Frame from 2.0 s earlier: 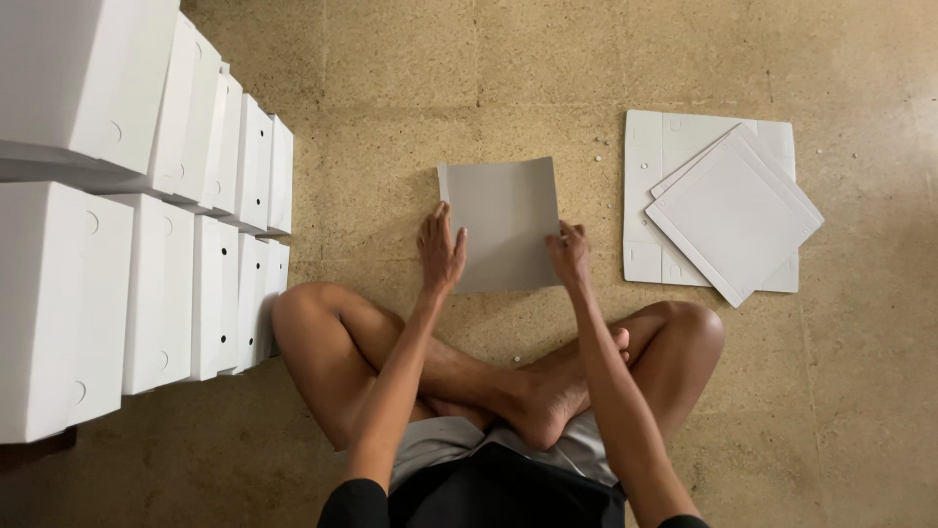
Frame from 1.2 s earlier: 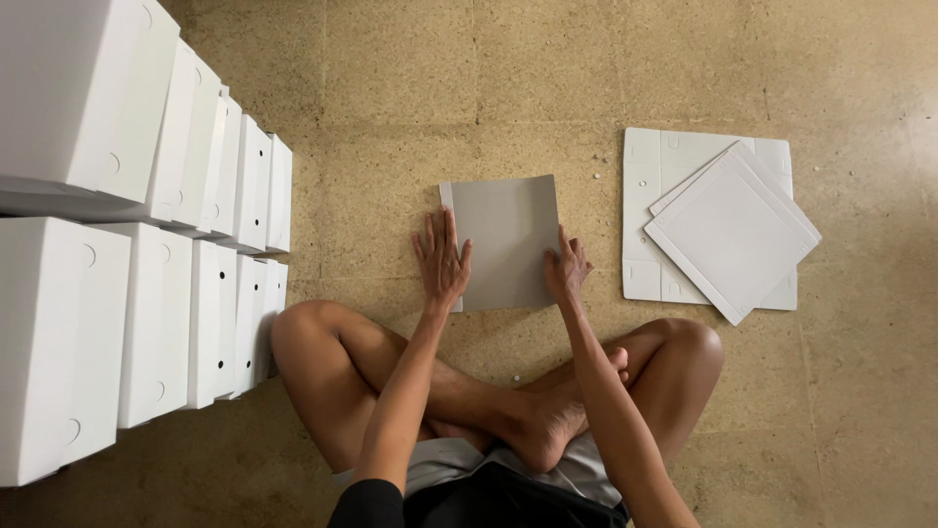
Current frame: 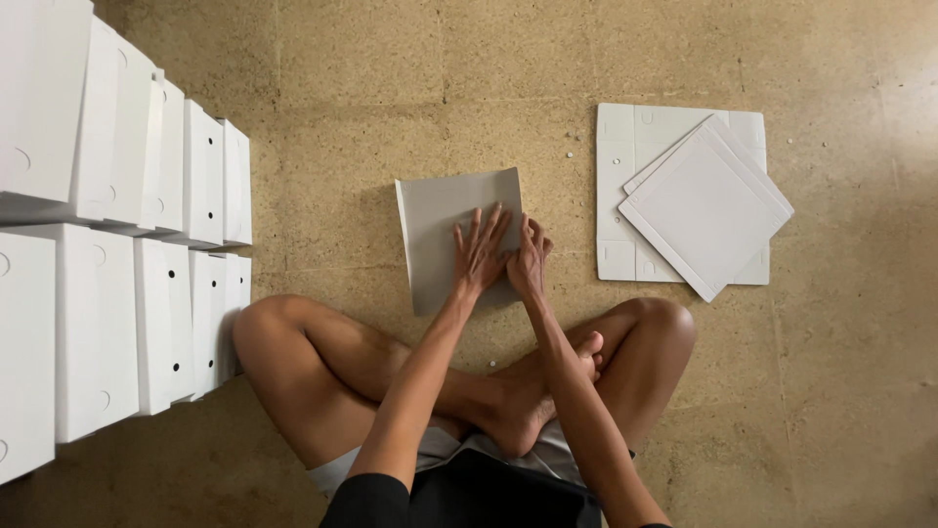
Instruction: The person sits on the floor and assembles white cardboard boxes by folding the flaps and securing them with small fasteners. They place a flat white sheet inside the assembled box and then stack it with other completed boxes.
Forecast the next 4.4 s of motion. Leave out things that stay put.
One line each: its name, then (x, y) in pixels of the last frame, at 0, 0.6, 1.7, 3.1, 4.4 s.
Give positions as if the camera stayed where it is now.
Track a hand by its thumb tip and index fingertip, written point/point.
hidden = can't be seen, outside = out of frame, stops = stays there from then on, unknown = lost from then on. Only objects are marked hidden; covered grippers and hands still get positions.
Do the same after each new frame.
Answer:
left hand: (510, 254)/(509, 213) (502, 245)/(507, 206) (510, 249)/(509, 212) (427, 311)/(429, 288) (420, 306)/(421, 303)
right hand: (517, 259)/(524, 214) (499, 240)/(514, 216) (500, 298)/(516, 250) (536, 286)/(534, 267) (510, 300)/(505, 291)

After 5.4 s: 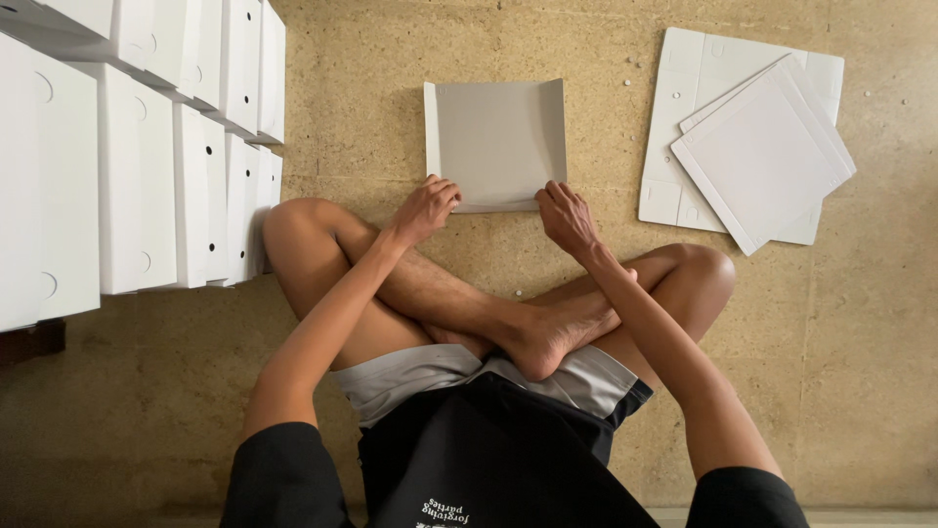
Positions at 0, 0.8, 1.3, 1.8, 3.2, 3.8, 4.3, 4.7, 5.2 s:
left hand: (457, 204)/(456, 203) (444, 215)/(445, 209) (443, 223)/(443, 223) (445, 219)/(443, 221) (474, 211)/(449, 202) (478, 213)/(451, 204) (450, 232)/(451, 202) (432, 215)/(440, 203) (430, 195)/(441, 189)
right hand: (543, 201)/(542, 203) (534, 211)/(531, 211) (540, 220)/(536, 220) (541, 215)/(534, 214) (520, 205)/(548, 193) (523, 204)/(557, 191) (556, 234)/(566, 199) (562, 229)/(563, 206) (565, 210)/(563, 212)

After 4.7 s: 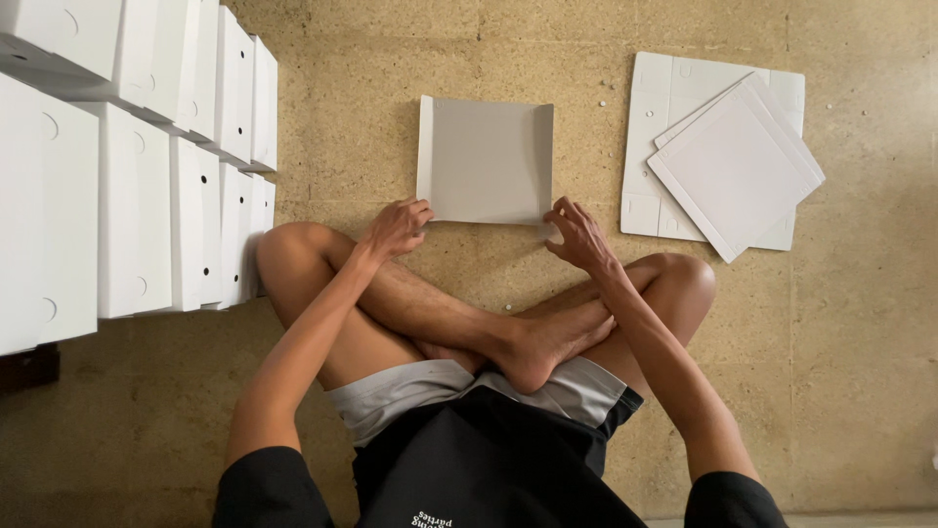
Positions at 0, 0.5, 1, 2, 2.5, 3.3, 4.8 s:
grey and white cardboard box lid: (485, 161) (486, 160) (485, 160) (465, 164) (488, 170) (486, 163) (491, 153)
left hand: (421, 235)/(428, 223) (418, 216)/(429, 209) (426, 213)/(431, 203) (503, 257)/(491, 208) (478, 240)/(477, 227) (479, 226)/(474, 227) (423, 220)/(422, 214)
right hand: (547, 244)/(546, 221) (548, 225)/(547, 228) (546, 221)/(544, 219) (542, 224)/(524, 199) (538, 238)/(527, 220) (527, 217)/(526, 220) (532, 220)/(526, 220)

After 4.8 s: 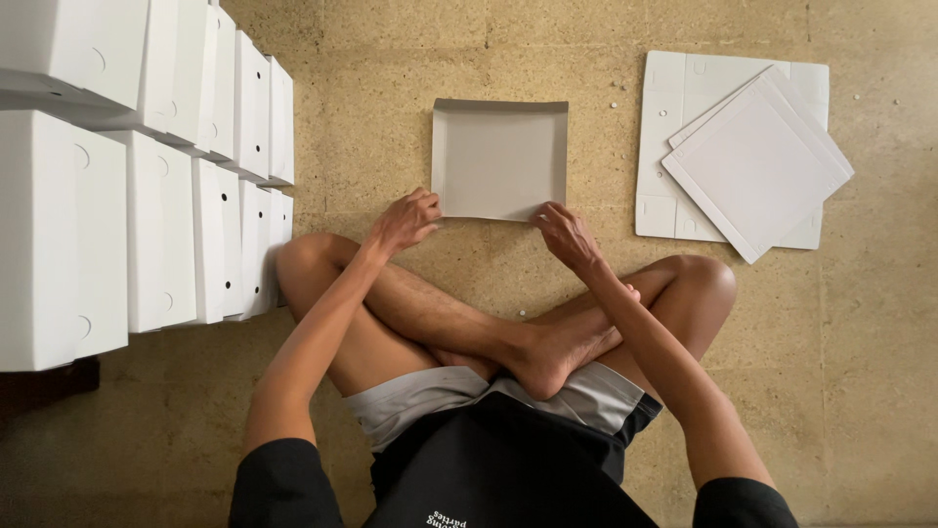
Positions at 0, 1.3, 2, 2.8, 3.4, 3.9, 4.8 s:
grey and white cardboard box lid: (500, 160) (504, 164) (502, 163) (503, 164) (502, 161) (501, 154) (466, 174)
left hand: (435, 228)/(433, 222) (453, 211)/(438, 178) (438, 209)/(439, 199) (452, 217)/(451, 211) (480, 247)/(474, 235) (491, 234)/(490, 233) (505, 239)/(511, 230)
right hand: (543, 225)/(536, 225) (532, 238)/(529, 227) (538, 229)/(532, 229) (543, 224)/(537, 223) (546, 213)/(548, 211) (503, 245)/(502, 246) (514, 238)/(531, 229)

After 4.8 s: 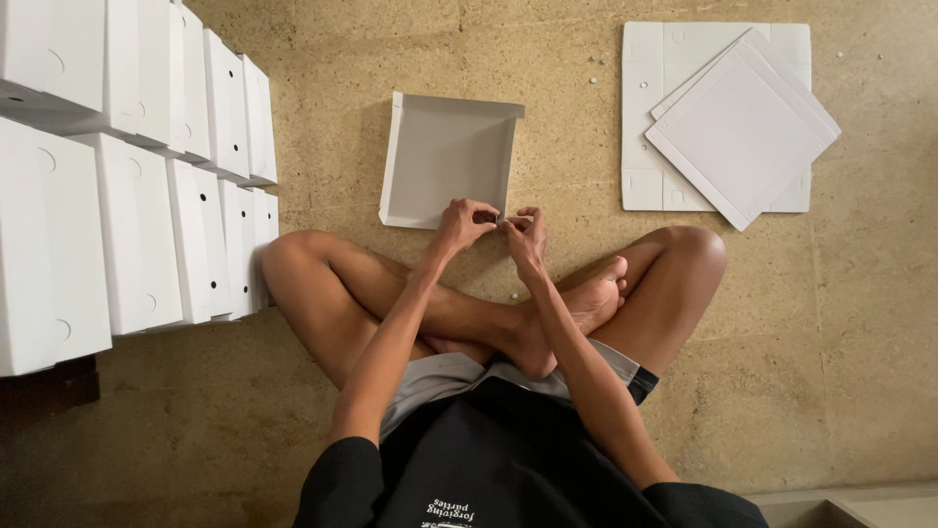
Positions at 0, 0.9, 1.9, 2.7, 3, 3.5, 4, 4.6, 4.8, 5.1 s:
grey and white cardboard box lid: (450, 163) (450, 134) (456, 127) (481, 133) (480, 144) (506, 163) (502, 165) (513, 171) (516, 171) (521, 176)
left hand: (494, 226)/(499, 216) (498, 210)/(498, 198) (504, 209)/(506, 196) (506, 209)/(515, 195) (499, 224)/(504, 216) (470, 238)/(473, 221) (475, 247)/(470, 220) (483, 240)/(481, 231) stops
right hand: (503, 224)/(519, 214) (507, 204)/(528, 203) (512, 197)/(521, 197) (507, 203)/(512, 197) (504, 223)/(504, 221) (475, 224)/(477, 225) (475, 234)/(474, 238) (478, 230)/(479, 235) stops

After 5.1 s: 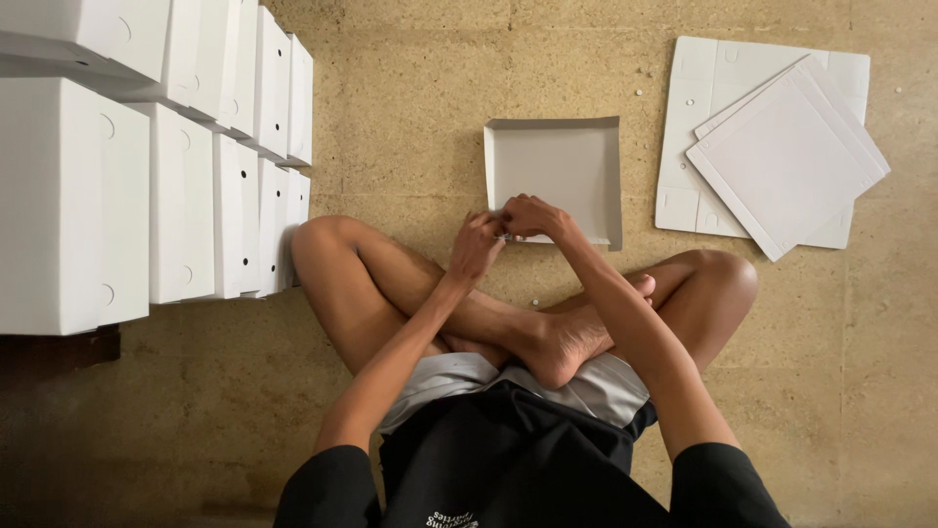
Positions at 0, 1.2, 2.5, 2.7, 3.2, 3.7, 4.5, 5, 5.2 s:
grey and white cardboard box lid: (553, 182) (553, 189) (509, 216) (505, 210) (504, 217) (505, 218) (515, 209) (537, 168) (544, 166)
left hand: (507, 238)/(504, 234) (498, 240)/(498, 244) (536, 193)/(507, 155) (532, 176)/(513, 136) (562, 156)/(561, 157) (567, 164)/(565, 156) (572, 154)/(573, 142) (592, 128)/(587, 127) (594, 129)/(591, 122)
right hand: (504, 228)/(508, 236) (508, 246)/(508, 241) (542, 219)/(528, 214) (562, 198)/(581, 179) (568, 195)/(572, 178) (569, 174)/(566, 168) (574, 154)/(567, 161) (615, 118)/(606, 125) (609, 120)/(604, 123)

